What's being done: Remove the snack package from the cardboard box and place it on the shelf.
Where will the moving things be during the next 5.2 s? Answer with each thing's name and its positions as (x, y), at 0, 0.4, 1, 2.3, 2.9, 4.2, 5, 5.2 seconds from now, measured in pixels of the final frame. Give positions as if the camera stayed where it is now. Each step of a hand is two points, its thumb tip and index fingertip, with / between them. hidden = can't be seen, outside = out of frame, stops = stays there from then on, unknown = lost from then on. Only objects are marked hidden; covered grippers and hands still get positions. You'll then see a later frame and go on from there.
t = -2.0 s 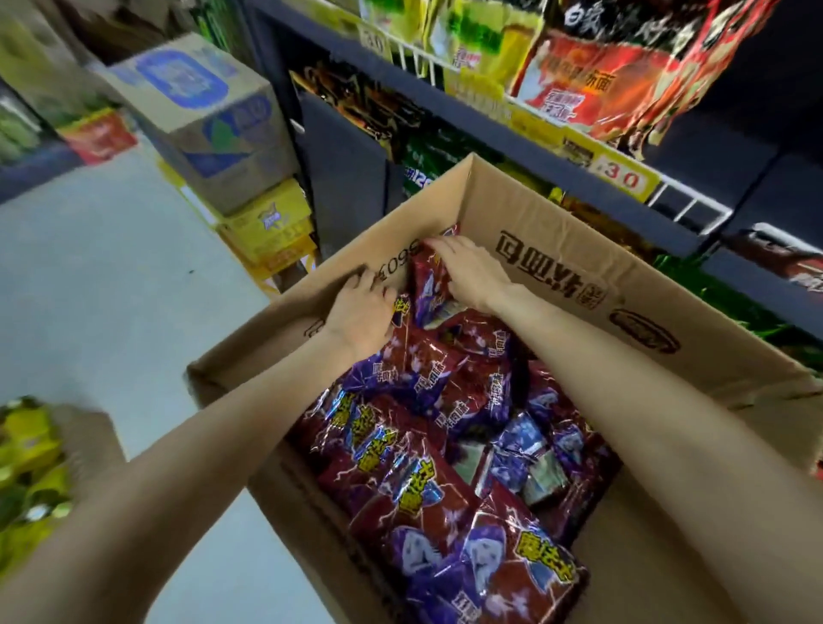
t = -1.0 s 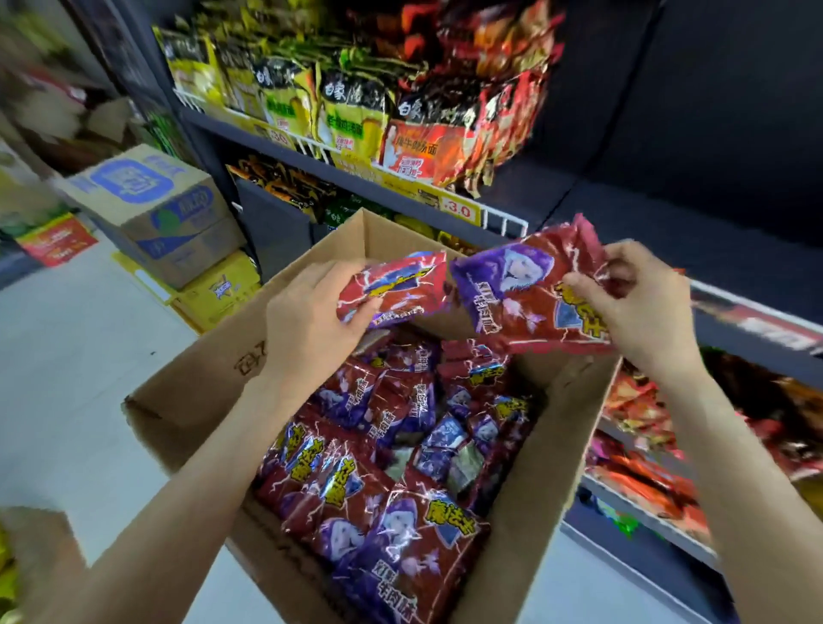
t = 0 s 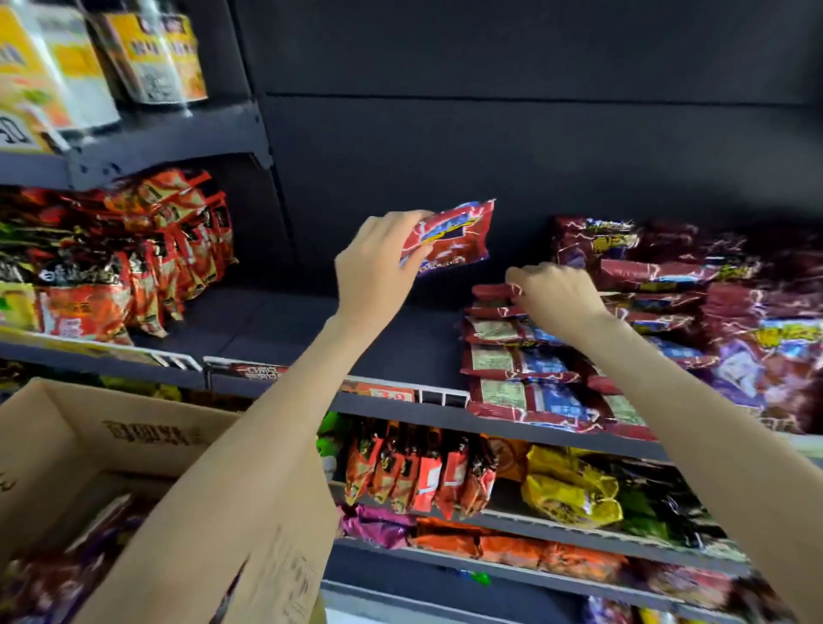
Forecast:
maroon and purple snack packet: (447, 238) (524, 264) (501, 273) stops
maroon and purple snack packet: hidden hidden hidden (201, 504) (146, 484) (483, 209) (511, 258) (512, 257)
maroon and purple snack packet: hidden hidden hidden (22, 611) outside (286, 297) (517, 224) (543, 237)
left hand: (428, 248)/(421, 215) (509, 264)/(516, 246) (415, 301)/(427, 293) (37, 604)/(74, 543) (13, 535)/outside (289, 296)/(264, 271) (484, 229)/(497, 226) (531, 241)/(551, 233)
right hand: (530, 291)/(516, 279) (536, 306)/(522, 278) (458, 328)/(455, 319) (217, 478)/(210, 466) (171, 468)/(182, 450) (537, 175)/(545, 172) (523, 277)/(511, 251) (531, 271)/(520, 252)

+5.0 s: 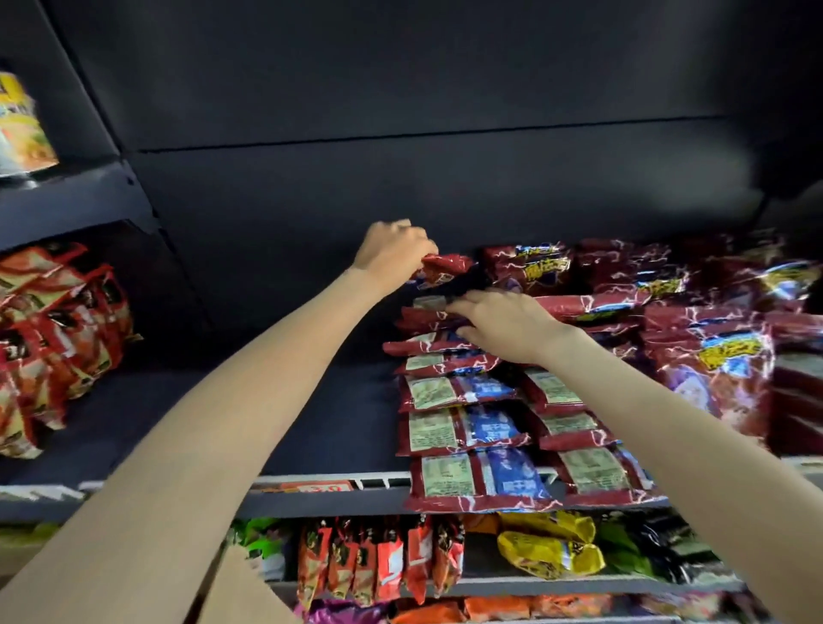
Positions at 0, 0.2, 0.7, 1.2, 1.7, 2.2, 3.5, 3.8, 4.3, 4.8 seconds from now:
maroon and purple snack packet: (440, 268) (469, 278) (418, 294) (465, 280) stops
maroon and purple snack packet: outside outside outside outside outside outside outside outside outside (329, 454)
maroon and purple snack packet: outside outside outside outside outside outside outside outside outside (116, 436)
left hand: (411, 272)/(424, 266) (461, 279)/(481, 267) (368, 333)/(375, 296) (431, 276)/(434, 267) (296, 382)/(310, 373) outside outside outside outside (89, 392)/(85, 369)
right hand: (457, 323)/(440, 294) (464, 316)/(451, 295) (462, 314)/(446, 292) (500, 314)/(468, 312) (353, 427)/(340, 412) outside outside outside (97, 617)/(92, 608) (377, 437)/(365, 421)

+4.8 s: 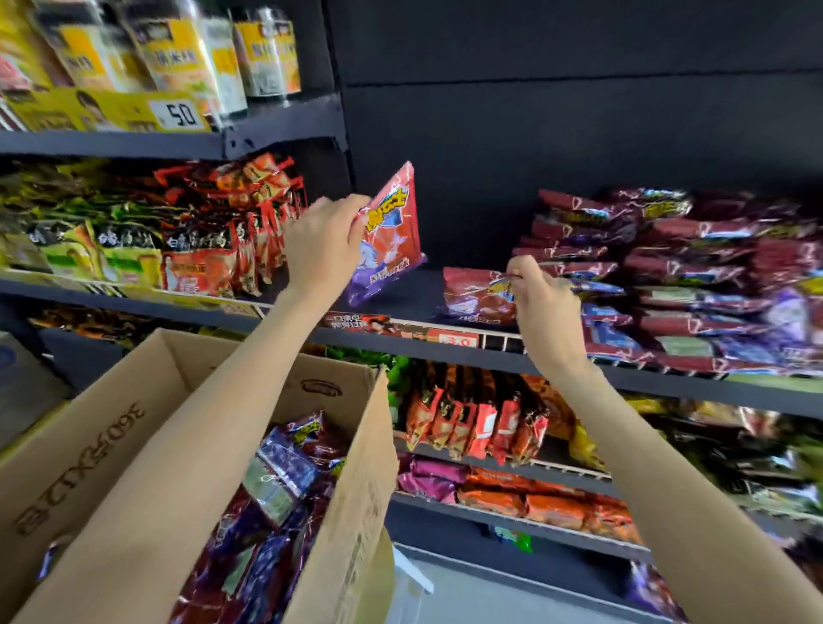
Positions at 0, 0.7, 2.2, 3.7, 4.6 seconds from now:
maroon and purple snack packet: (482, 296) (473, 328) stops
maroon and purple snack packet: (386, 235) (487, 296) hidden (467, 300) (467, 300)
maroon and purple snack packet: (279, 476) hidden (268, 489) (294, 388) (541, 236)
maroon and purple snack packet: hidden hidden (200, 516) (161, 384) (381, 204)
left hand: (361, 216)/(359, 203) (470, 304)/(485, 301) (208, 517)/(226, 480) (163, 344)/(167, 336) (372, 176)/(357, 163)
right hand: (522, 285)/(515, 272) (504, 342)/(497, 324) (234, 458)/(254, 449) (316, 363)/(310, 332) (602, 208)/(617, 176)

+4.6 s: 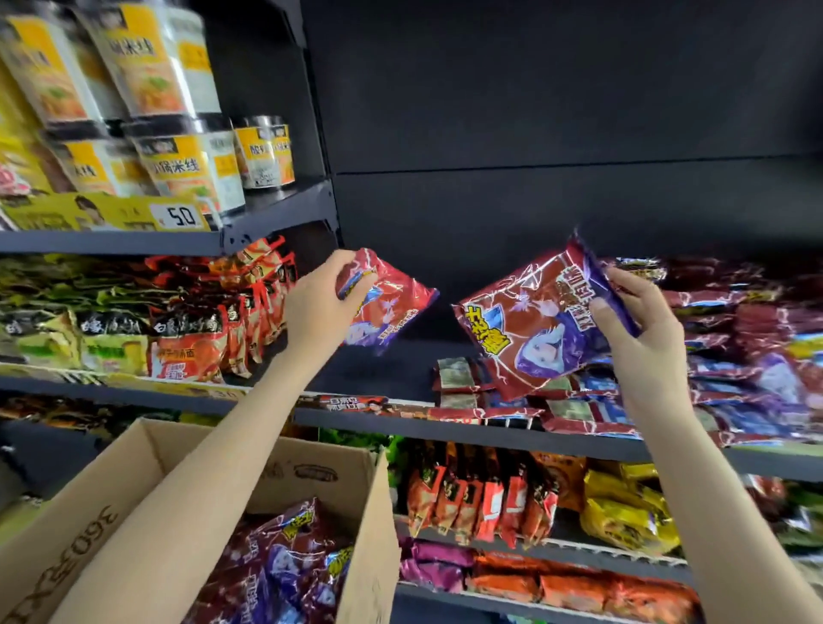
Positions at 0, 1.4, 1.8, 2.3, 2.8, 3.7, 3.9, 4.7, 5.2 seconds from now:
maroon and purple snack packet: (540, 322) (474, 350) stops
maroon and purple snack packet: (383, 300) (494, 304) (475, 329) (465, 336) stops
maroon and purple snack packet: hidden hidden hidden hidden outside outside outside (269, 458) (471, 277)
maroon and purple snack packet: hidden hidden hidden hidden outside outside outside (154, 488) (308, 357)
left hand: (371, 269)/(356, 257) (471, 304)/(479, 294) (458, 337)/(471, 328) (284, 425)/(298, 424) outside outside outside (144, 459)/(144, 442) (287, 337)/(274, 324)
right hand: (596, 297)/(606, 267) (487, 365)/(487, 349) (487, 367)/(486, 350) (355, 438)/(347, 431) (187, 598)/(187, 585) outside/(192, 601) (191, 610)/(200, 576) (303, 434)/(317, 430) (508, 264)/(507, 264)

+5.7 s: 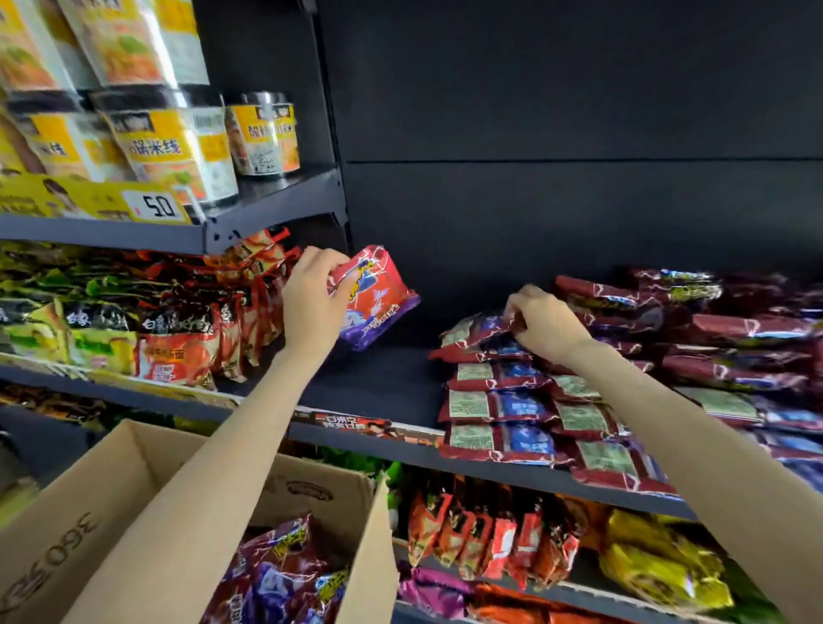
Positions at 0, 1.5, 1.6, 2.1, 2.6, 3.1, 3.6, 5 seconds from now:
maroon and purple snack packet: (373, 296) hidden hidden hidden hidden hidden hidden (491, 313)
maroon and purple snack packet: (270, 569) (270, 569) (270, 569) (269, 582) (241, 556) (252, 558) (443, 371) (501, 299)
maroon and purple snack packet: outside outside outside outside (208, 620) outside (227, 441) (513, 274)
left hand: (349, 274)/(344, 273) outside/(152, 608) outside/(148, 615) outside/(212, 576) (193, 618)/(207, 579) outside/(149, 599) (191, 378)/(187, 355) (509, 280)/(515, 264)
right hand: (523, 330)/(510, 321) (243, 549)/(232, 537) (243, 546)/(230, 536) (286, 557)/(281, 535) (253, 535)/(250, 504) (275, 533)/(298, 507) (474, 345)/(497, 349) (537, 320)/(522, 306)

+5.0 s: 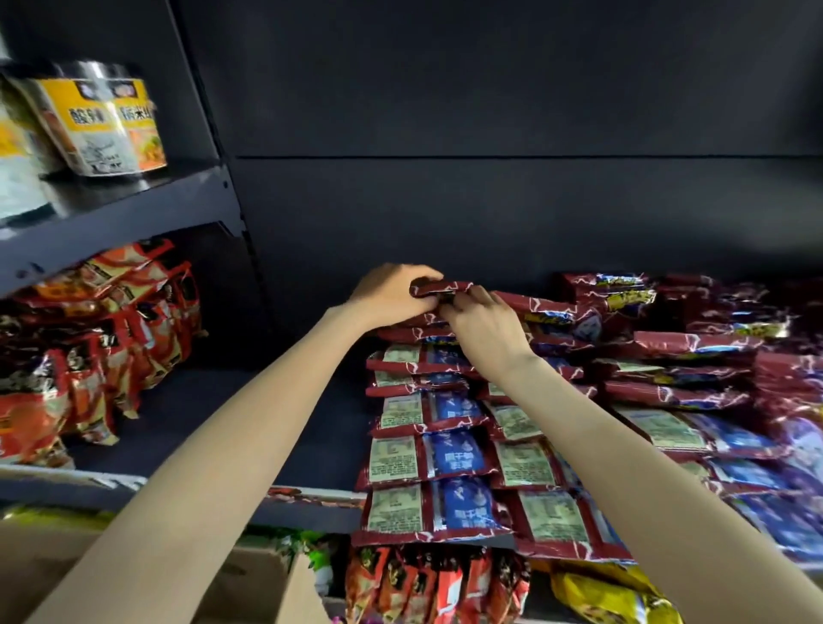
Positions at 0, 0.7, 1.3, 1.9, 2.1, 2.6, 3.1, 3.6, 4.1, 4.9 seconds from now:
maroon and purple snack packet: (431, 316) (408, 344) stops
maroon and purple snack packet: (441, 288) (411, 311) stops
maroon and purple snack packet: outside outside outside outside outside outside outside (186, 456) (241, 502) (124, 598)
left hand: (437, 296)/(444, 276) (123, 589)/(135, 570) outside outside outside outside outside outside outside outside
right hand: (471, 340)/(453, 325) (212, 580)/(225, 581) outside outside outside outside outside (270, 460)/(288, 427) (341, 475)/(321, 448) outside

